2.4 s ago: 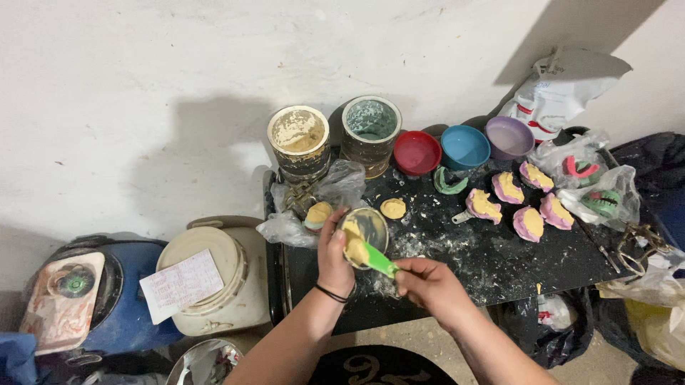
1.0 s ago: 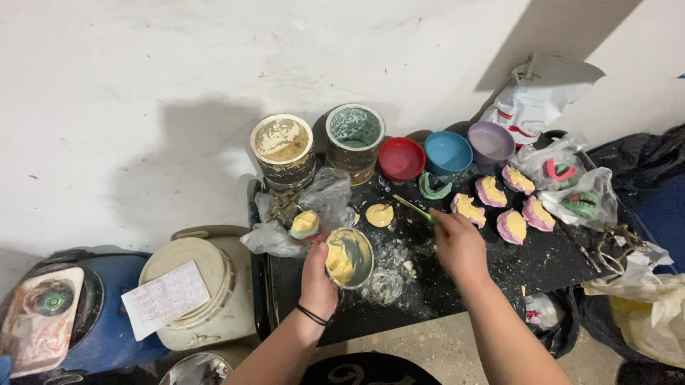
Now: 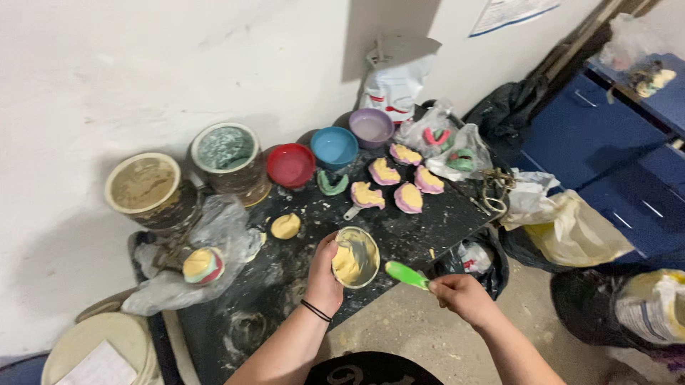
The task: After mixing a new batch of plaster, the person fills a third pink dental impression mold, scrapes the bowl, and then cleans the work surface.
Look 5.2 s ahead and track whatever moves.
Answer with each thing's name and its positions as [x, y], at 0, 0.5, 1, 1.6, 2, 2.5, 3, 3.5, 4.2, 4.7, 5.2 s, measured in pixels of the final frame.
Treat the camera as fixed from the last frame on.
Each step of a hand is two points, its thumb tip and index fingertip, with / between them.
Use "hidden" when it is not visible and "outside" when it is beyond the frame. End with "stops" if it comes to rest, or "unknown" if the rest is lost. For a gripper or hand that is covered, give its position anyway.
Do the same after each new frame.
small mixing bowl of yellow plaster: [354, 258] [418, 233] stops
green plastic spatula: [417, 280] [453, 232] [449, 237] [430, 227] [430, 227] [430, 227] [430, 227] [430, 227] [428, 226] [294, 271] [278, 254]
green horseshoe-shaped dental cast: [332, 186] [332, 186] [332, 186] [320, 184] [278, 221] [280, 226] [284, 225] [284, 224] [285, 225] stops
left hand: [334, 244]/[339, 236] [401, 239]/[395, 226] [375, 261]/[369, 250] [288, 289]/[289, 280] [280, 282]/[282, 274] [275, 265]/[275, 253] [277, 233]/[258, 217] [279, 235]/[262, 221] [274, 212]/[280, 204] [280, 232]/[287, 208] [279, 232]/[287, 209]
right hand: [429, 285]/[441, 302] [454, 238]/[446, 241] [392, 223]/[389, 216] [324, 199]/[330, 190] [284, 233]/[276, 216] [286, 237]/[280, 224] [301, 218]/[307, 208] [292, 220]/[297, 210] [456, 251]/[447, 225] [306, 288]/[302, 271] [288, 275]/[286, 256]

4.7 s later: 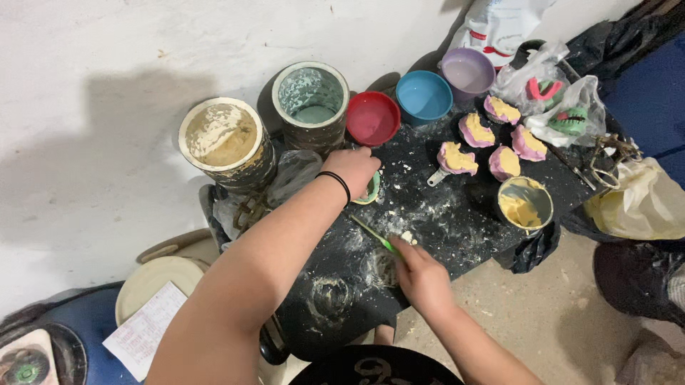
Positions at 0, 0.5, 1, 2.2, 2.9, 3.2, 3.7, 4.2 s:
small mixing bowl of yellow plaster: [524, 204] [524, 204] [524, 204] [524, 204] [545, 207] [533, 210] [522, 208] [522, 208]
green plastic spatula: [382, 242] [362, 221] [402, 212] [569, 233] [595, 255] [572, 209] [389, 154] [368, 157]
left hand: [364, 197]/[371, 169] [364, 197]/[371, 170] [364, 198]/[371, 171] [492, 234]/[509, 183] [531, 234]/[554, 177] [511, 254]/[520, 208] [396, 250]/[387, 219] [402, 244]/[385, 216]
right hand: [394, 261]/[390, 241] [374, 245]/[369, 223] [423, 229]/[413, 212] [592, 259]/[584, 252] [616, 257]/[619, 279] [597, 233]/[592, 223] [401, 156]/[403, 144] [371, 156]/[365, 149]

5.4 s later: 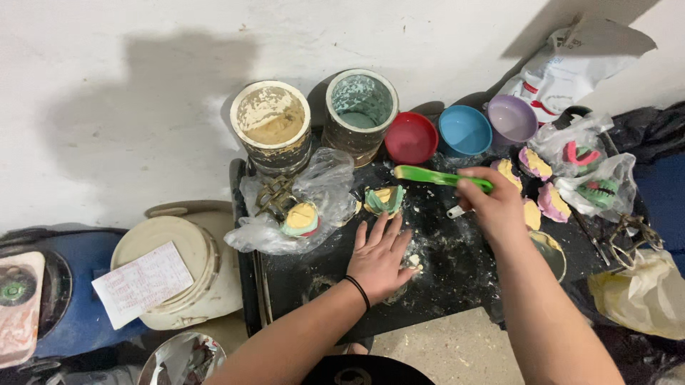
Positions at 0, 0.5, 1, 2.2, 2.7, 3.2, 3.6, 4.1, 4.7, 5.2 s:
small mixing bowl of yellow plaster: [548, 257] [548, 257] [548, 257] [548, 257] [548, 257] [548, 257] [548, 257] [548, 257] [548, 257] [563, 267]
green plastic spatula: [443, 179] [405, 174] [407, 178] [366, 207] [364, 202] [407, 178] [432, 181] [432, 222] [596, 302] [551, 292]
left hand: [417, 269]/[407, 234] [414, 265]/[404, 233] [409, 267]/[401, 235] [412, 263]/[400, 231] [416, 263]/[402, 227] [416, 261]/[404, 227] [411, 259]/[402, 223] [402, 252]/[402, 222] [488, 272]/[499, 233] [544, 290]/[583, 235]
right hand: [458, 183]/[461, 172] [413, 169]/[415, 163] [416, 169]/[419, 164] [369, 206]/[367, 204] [380, 216]/[384, 216] [413, 181]/[413, 171] [448, 183]/[445, 178] [443, 235]/[446, 228] [595, 333]/[599, 318] [577, 343]/[561, 305]

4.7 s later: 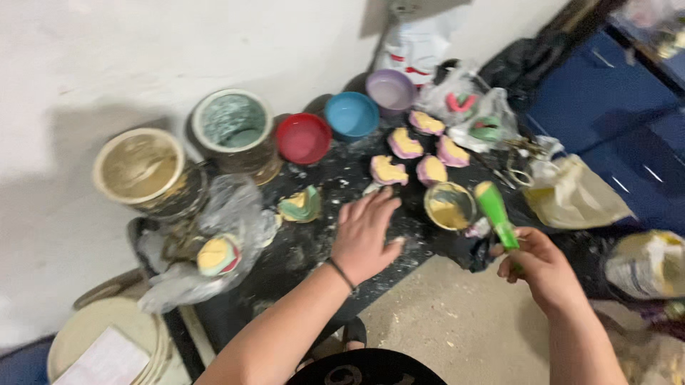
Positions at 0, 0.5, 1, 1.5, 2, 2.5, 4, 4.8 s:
small mixing bowl of yellow plaster: [449, 206] [465, 208] [463, 209] [451, 208] [451, 208] [451, 208] [451, 208] [467, 209]
green plastic spatula: [502, 228] [470, 232] [466, 229] [492, 241] [290, 246] [287, 233] [498, 227] [507, 235]
left hand: [401, 239]/[398, 201] [461, 234]/[471, 175] [463, 234]/[469, 176] [432, 237]/[430, 199] [301, 189]/[308, 181] [309, 202]/[316, 198] [420, 235]/[421, 192] [466, 237]/[480, 177]
right hand: [509, 255]/[508, 240] [503, 268]/[481, 240] [480, 233]/[478, 237] [502, 267]/[498, 255] [298, 266]/[293, 243] [290, 254]/[294, 231] [515, 251]/[505, 247] [527, 238]/[527, 243]

